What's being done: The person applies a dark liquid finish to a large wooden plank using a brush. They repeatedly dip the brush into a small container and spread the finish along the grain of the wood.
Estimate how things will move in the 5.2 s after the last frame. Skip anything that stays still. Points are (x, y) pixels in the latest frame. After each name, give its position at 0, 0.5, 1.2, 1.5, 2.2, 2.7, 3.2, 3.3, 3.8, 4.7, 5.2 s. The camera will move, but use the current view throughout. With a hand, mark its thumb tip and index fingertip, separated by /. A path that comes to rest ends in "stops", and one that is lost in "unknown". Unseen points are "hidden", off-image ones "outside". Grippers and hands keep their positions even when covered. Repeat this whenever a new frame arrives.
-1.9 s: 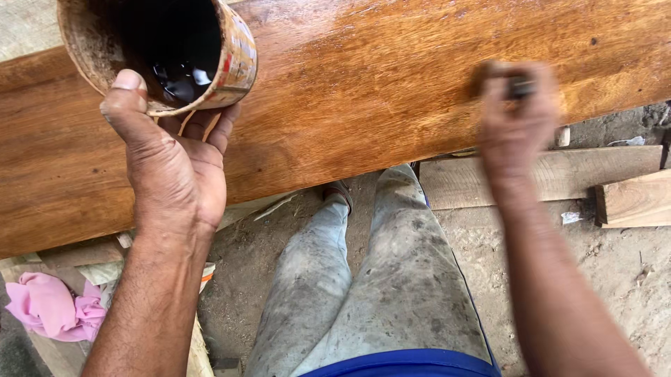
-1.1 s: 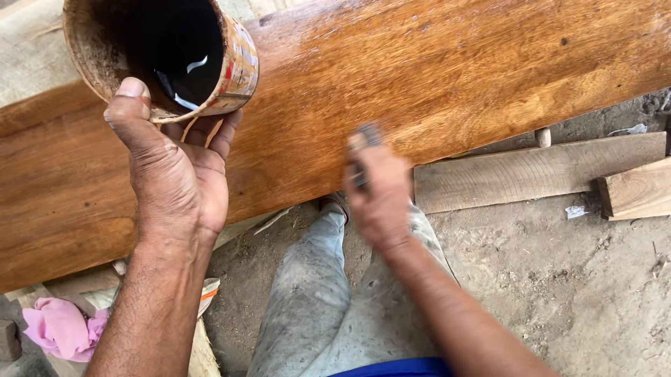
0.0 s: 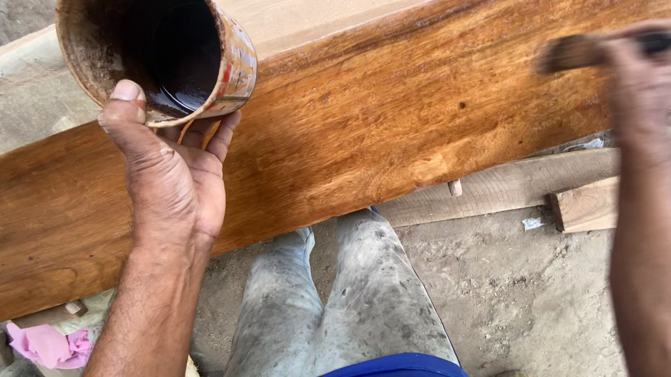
stained plastic cup of finish: (155, 52) (148, 64) (156, 72) (140, 91) (95, 102) (113, 110) (109, 116) (103, 118) (111, 116) (103, 118) (179, 122)
paintbrush with dark handle: (606, 48) (357, 75) (332, 179) (507, 118) (382, 145) (252, 119) (370, 43) (262, 67) (428, 101) (273, 179) (200, 118)
left hand: (120, 98)/(157, 66) (110, 106)/(148, 77) (120, 106)/(155, 82) (107, 124)/(145, 99) (51, 135)/(102, 120) (75, 144)/(121, 126) (76, 153)/(113, 138) (69, 153)/(106, 137) (81, 151)/(119, 135) (62, 153)/(104, 138) (149, 152)/(148, 135)
right hand: (579, 53)/(578, 55) (363, 81)/(367, 76) (337, 187)/(338, 178) (514, 111)/(520, 108) (380, 138)/(383, 137) (267, 122)/(266, 118) (368, 41)/(366, 43) (270, 65)/(273, 64) (433, 102)/(426, 102) (272, 183)/(272, 178) (214, 134)/(214, 120)

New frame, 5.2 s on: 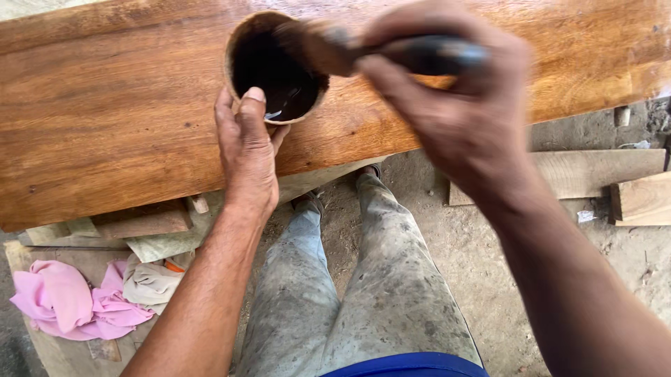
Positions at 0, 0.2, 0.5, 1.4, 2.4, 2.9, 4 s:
stained plastic cup of finish: (276, 68) (267, 69) (263, 70) (271, 68) (206, 49) (194, 46) (156, 17)
paintbrush with dark handle: (369, 52) (288, 69) (277, 83) (318, 68) (389, 50) (471, 26) (296, 90)
left hand: (253, 96)/(233, 81) (250, 95)/(228, 81) (243, 97)/(223, 85) (252, 92)/(236, 77) (180, 73)/(186, 55) (172, 78)/(179, 66) (123, 49)/(149, 36)
right hand: (378, 73)/(386, 56) (284, 73)/(283, 60) (276, 89)/(270, 80) (308, 78)/(316, 72) (411, 43)/(420, 37) (477, 13)/(491, 8) (300, 93)/(304, 87)

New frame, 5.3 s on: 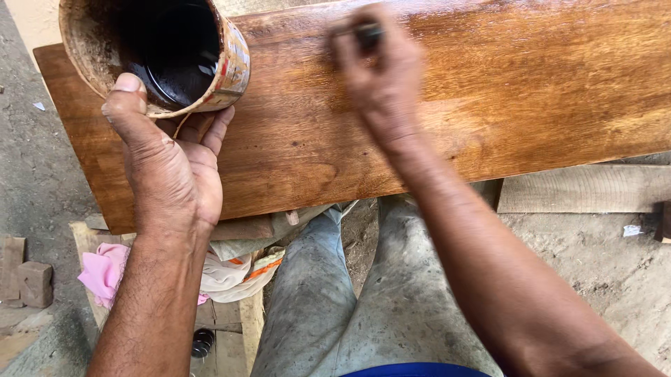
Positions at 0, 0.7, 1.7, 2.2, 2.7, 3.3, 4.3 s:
stained plastic cup of finish: (154, 47) (176, 43) (254, 20) (254, 24) (213, 31) (81, 38) (75, 66)
paintbrush with dark handle: (354, 39) (317, 61) (450, 1) outside (409, 41) (269, 94) (443, 10)
left hand: (121, 86)/(151, 61) (143, 70)/(174, 61) (231, 49)/(237, 34) (231, 48)/(241, 42) (186, 69)/(200, 50) (31, 76)/(75, 53) (32, 96)/(83, 80)
right hand: (348, 31)/(353, 33) (318, 55)/(322, 50) outside outside unknown

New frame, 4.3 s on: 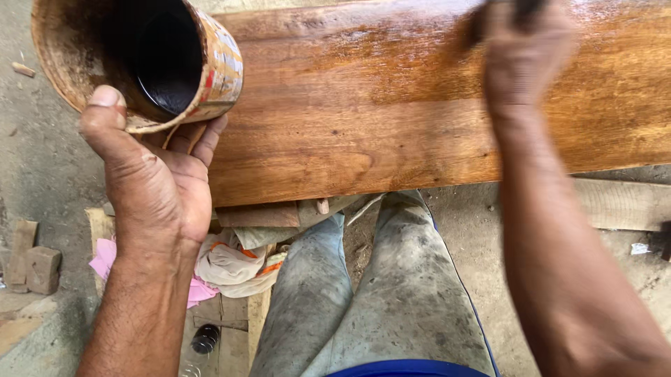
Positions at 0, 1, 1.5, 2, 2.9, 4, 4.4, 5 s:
stained plastic cup of finish: (136, 58) (138, 59) (148, 56) (153, 48) (115, 53) (340, 9) (380, 5) (375, 8)
paintbrush with dark handle: (499, 17) (351, 18) (519, 11) (340, 20) (292, 23) (482, 2) outside outside
left hand: (101, 88)/(136, 71) (104, 89)/(137, 70) (114, 92)/(142, 73) (123, 83)/(147, 61) (80, 85)/(117, 62) (324, 36)/(314, 30) (373, 33)/(345, 27) (371, 35)/(341, 27)
right hand: outside/(508, 3) (355, 11)/(362, 10) (524, 1)/(533, 0) (355, 17)/(363, 19) (291, 20)/(297, 19) unknown

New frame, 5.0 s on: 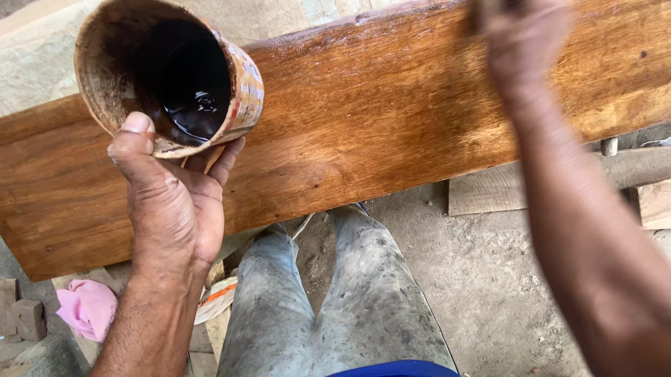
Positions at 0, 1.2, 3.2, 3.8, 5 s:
stained plastic cup of finish: (168, 78) (31, 138) (129, 146) (207, 148) (193, 170)
paintbrush with dark handle: (495, 8) (211, 112) hidden (374, 87) (171, 200)
left hand: (132, 113)/(165, 91) outside/(42, 150) (93, 185)/(136, 161) (184, 180)/(192, 162) (174, 198)/(174, 181)
right hand: outside (208, 105)/(209, 103) unknown

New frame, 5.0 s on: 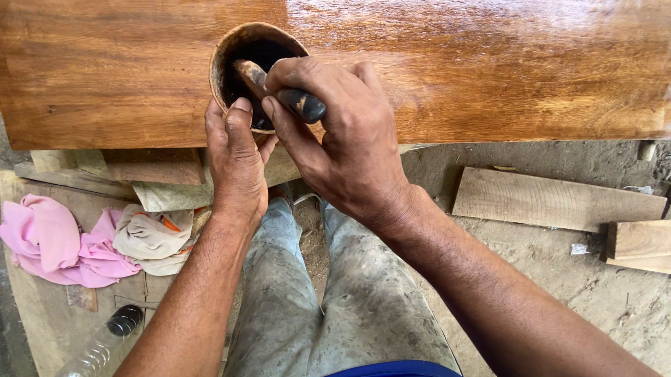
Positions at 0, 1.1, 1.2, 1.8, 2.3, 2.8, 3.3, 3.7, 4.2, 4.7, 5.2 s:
stained plastic cup of finish: (260, 78) (208, 64) (205, 58) (232, 53) (223, 37) (236, 33) (255, 22) (275, 29) (277, 29) (274, 16) (246, 8)
paintbrush with dark handle: (277, 91) (425, 63) (421, 69) (391, 94) (416, 91) (581, 91) (419, 117) (440, 122) (594, 110) (581, 74) (329, 38)
left hand: (238, 102)/(230, 86) (183, 97)/(200, 84) (179, 91)/(198, 78) (203, 80)/(219, 67) (192, 70)/(212, 54) (201, 64)/(217, 47) (228, 57)/(237, 42) (245, 60)/(256, 45) (251, 57)/(252, 43) (252, 53)/(248, 36) (228, 44)/(220, 22)
right hand: (270, 107)/(275, 92) (437, 74)/(451, 56) (431, 66)/(441, 59) (411, 88)/(417, 86) (416, 81)/(423, 84) (575, 78)/(585, 76) (427, 117)/(432, 117) (440, 117)/(439, 115) (586, 95)/(588, 97) (583, 65)/(585, 64) (344, 33)/(346, 39)

